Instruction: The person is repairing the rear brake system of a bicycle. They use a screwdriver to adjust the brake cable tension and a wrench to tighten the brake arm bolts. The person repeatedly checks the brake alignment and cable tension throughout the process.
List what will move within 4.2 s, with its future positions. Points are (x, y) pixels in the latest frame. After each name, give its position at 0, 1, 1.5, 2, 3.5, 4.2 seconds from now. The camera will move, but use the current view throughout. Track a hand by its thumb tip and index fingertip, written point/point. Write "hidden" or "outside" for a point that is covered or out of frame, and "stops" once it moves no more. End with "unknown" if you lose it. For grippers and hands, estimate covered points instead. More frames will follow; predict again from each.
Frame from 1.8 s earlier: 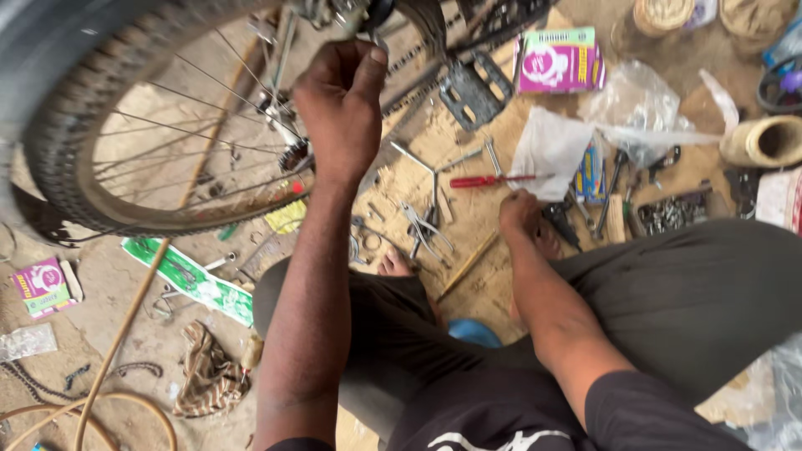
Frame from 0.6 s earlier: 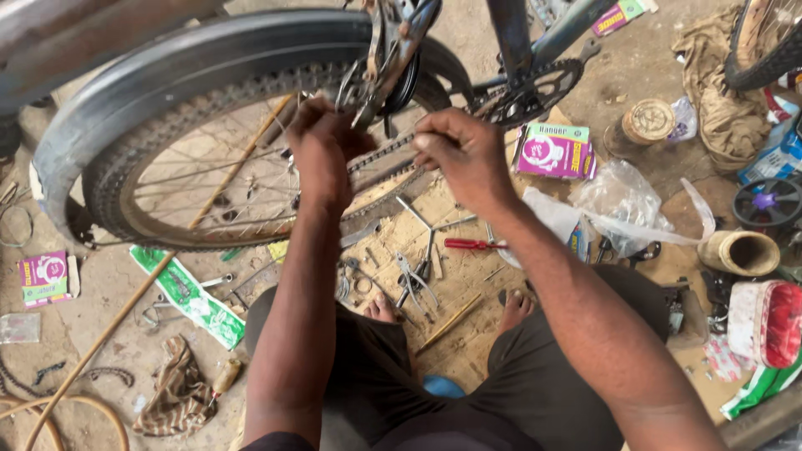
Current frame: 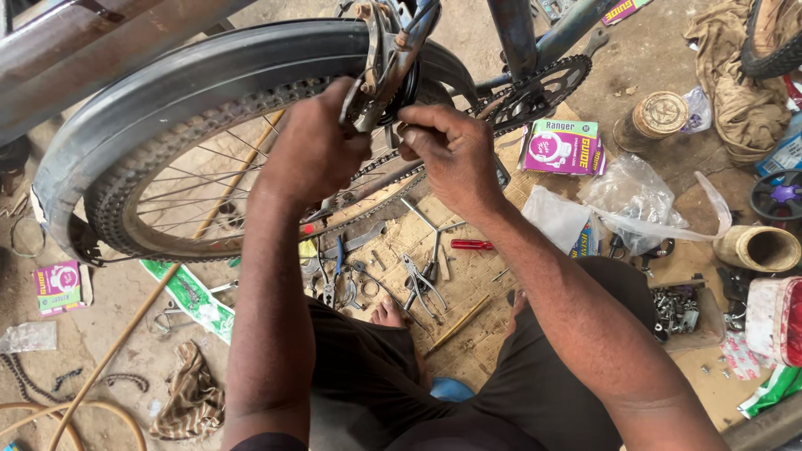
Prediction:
right hand: (408, 133)/(401, 116) (412, 232)/(408, 226) (373, 312)/(365, 311) (352, 336)/(341, 318) (372, 106)/(377, 93) (366, 93)/(368, 87)

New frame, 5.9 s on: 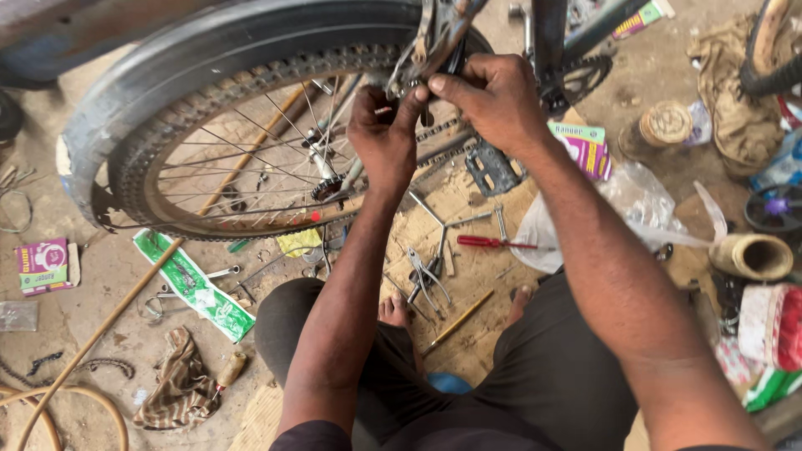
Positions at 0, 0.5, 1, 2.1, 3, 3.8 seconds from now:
right hand: (439, 86)/(459, 104) (515, 228)/(515, 231) (494, 263)/(498, 263) (462, 214)/(453, 206) (430, 90)/(424, 77) (429, 86)/(426, 71)

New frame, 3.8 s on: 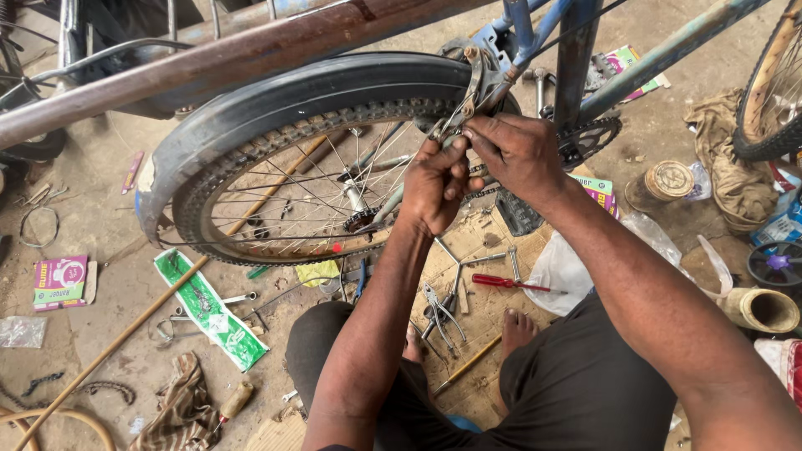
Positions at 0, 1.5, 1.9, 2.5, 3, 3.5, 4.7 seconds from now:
right hand: (471, 133)/(469, 120) (475, 137)/(465, 118) (476, 143)/(464, 120) (479, 152)/(465, 127) (474, 146)/(466, 127) (479, 153)/(464, 124) (467, 146)/(463, 123)

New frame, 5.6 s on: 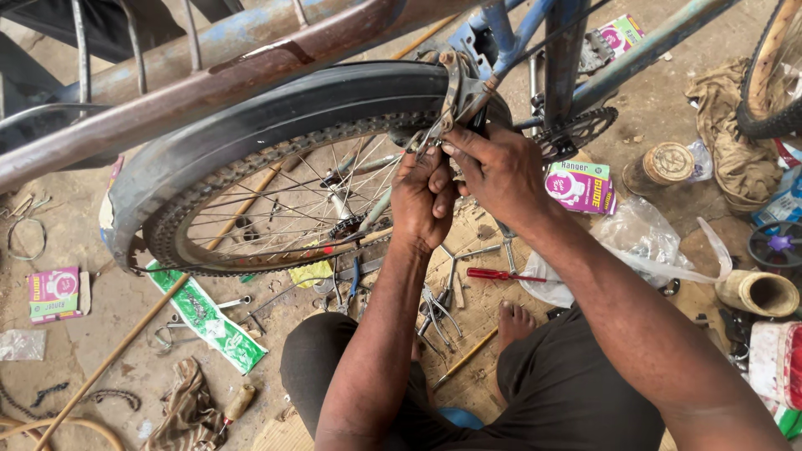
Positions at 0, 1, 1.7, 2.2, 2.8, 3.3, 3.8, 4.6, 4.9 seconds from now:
red-handled screwdriver: (499, 274) (499, 274) (499, 274) (499, 274) (499, 274) (499, 274) (499, 277) (538, 228) (520, 226)
left hand: (429, 147)/(441, 152) (430, 166)/(435, 165) (427, 164)/(424, 172) (427, 156)/(431, 156) (433, 166)/(424, 169) (436, 171)/(436, 168) (445, 163)/(429, 163) (453, 158)/(441, 156) (454, 159)/(444, 158)
right hand: (451, 152)/(442, 125) (445, 144)/(453, 138) (445, 148)/(448, 140) (449, 154)/(454, 141) (447, 148)/(452, 139) (449, 274)/(451, 269) (469, 264)/(479, 256) (552, 283)/(568, 248) (537, 271)/(548, 236)

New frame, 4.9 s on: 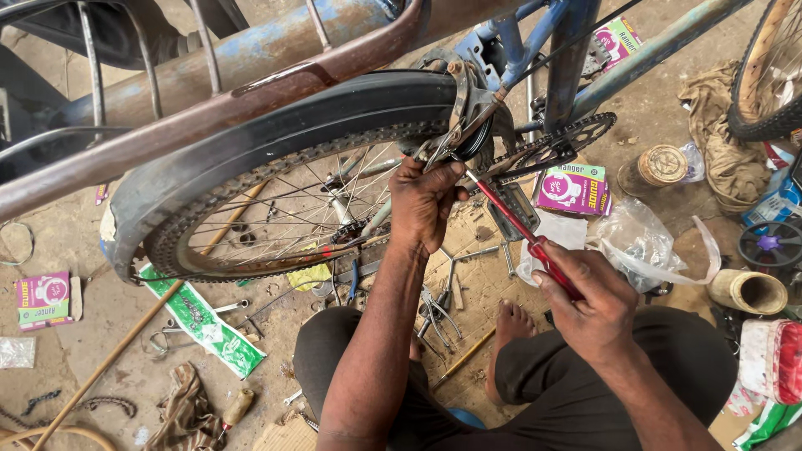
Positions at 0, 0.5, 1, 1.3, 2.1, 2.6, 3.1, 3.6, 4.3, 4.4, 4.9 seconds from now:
red-handled screwdriver: (521, 231) (523, 225) (518, 225) (522, 225) (512, 233) (517, 232) (530, 241) (541, 250) stops
left hand: (456, 164)/(446, 163) (458, 164)/(449, 164) (456, 167)/(447, 166) (445, 171)/(431, 178) (435, 156)/(445, 155) (415, 233)/(424, 222) (466, 273)/(473, 259) (433, 230)/(442, 226) (423, 208)/(431, 194) (426, 211)/(434, 196) (420, 207)/(432, 206)
right hand: (538, 274)/(549, 241) (531, 279)/(543, 245) (542, 274)/(544, 247) (549, 268)/(550, 248) (544, 271)/(540, 251) (547, 268)/(541, 248) (542, 263)/(536, 244) stops

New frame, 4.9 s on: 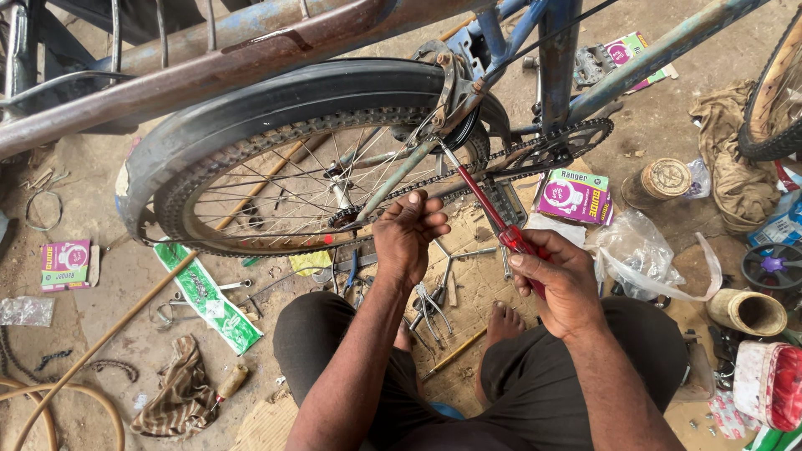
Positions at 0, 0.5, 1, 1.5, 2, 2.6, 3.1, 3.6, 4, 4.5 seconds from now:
red-handled screwdriver: (496, 218) (495, 219) (494, 220) (494, 222) (491, 220) (508, 228) (504, 174) (500, 112) (467, 133) (454, 131)
left hand: (413, 197)/(425, 196) (422, 200)/(432, 193) (417, 150)/(414, 164) (386, 149)/(392, 152) (412, 153)/(412, 152) (454, 226)/(460, 226) (444, 172)/(450, 177) (417, 144)/(418, 143) (424, 149)/(424, 144) (439, 150)/(438, 147)
right hand: (517, 258)/(514, 239) (517, 258)/(513, 239) (515, 259)/(513, 240) (514, 259)/(512, 240) (504, 259)/(500, 235) (479, 239)/(474, 225) (459, 177)/(455, 172) (471, 138)/(467, 129) (454, 131)/(461, 141) (453, 131)/(456, 131)

